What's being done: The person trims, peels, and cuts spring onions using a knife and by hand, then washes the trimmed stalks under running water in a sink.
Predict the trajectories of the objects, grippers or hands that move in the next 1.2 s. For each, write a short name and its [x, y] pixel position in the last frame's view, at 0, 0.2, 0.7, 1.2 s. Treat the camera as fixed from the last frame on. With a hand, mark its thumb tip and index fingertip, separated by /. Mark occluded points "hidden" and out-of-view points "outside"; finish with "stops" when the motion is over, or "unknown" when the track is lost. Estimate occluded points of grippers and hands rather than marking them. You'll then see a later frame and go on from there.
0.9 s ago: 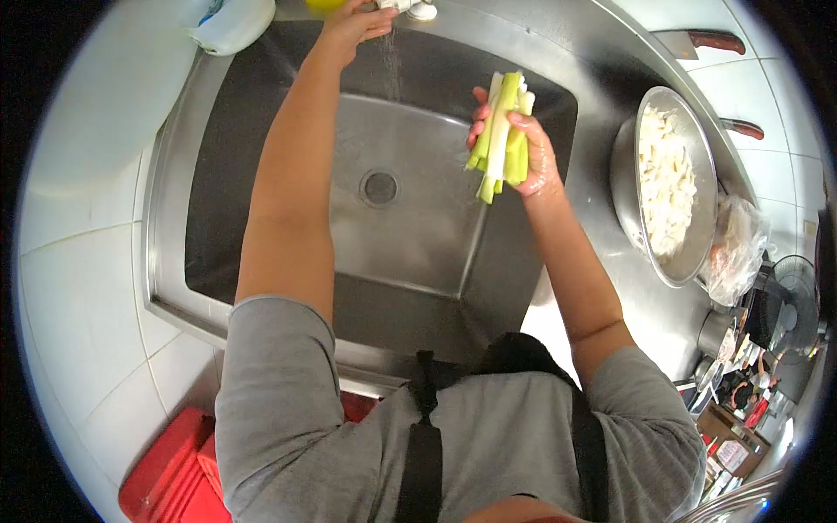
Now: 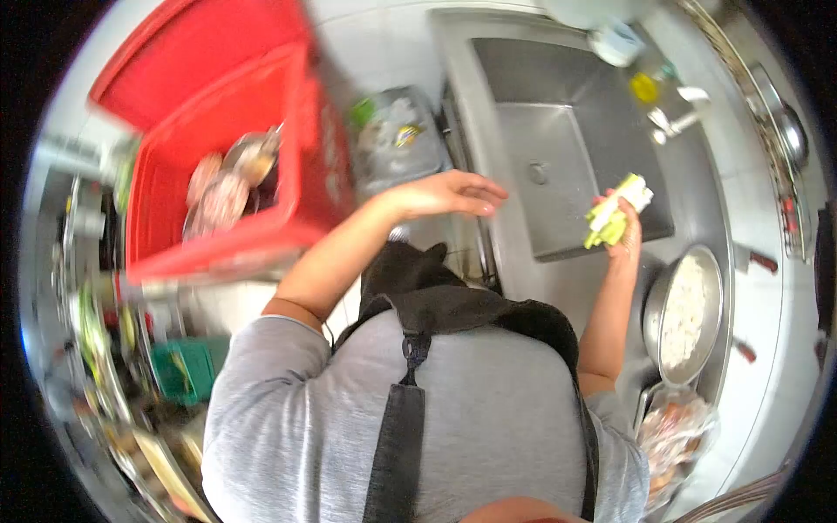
bunch of trimmed spring onion stalks: [617, 212] [598, 242] [573, 289] [184, 282]
left hand: [484, 207]/[501, 199] [329, 309]/[331, 293] [295, 480]/[296, 475] [272, 482]/[286, 476]
right hand: [613, 199]/[607, 193] [603, 233]/[596, 214] [579, 278]/[555, 247] [162, 290]/[164, 250]

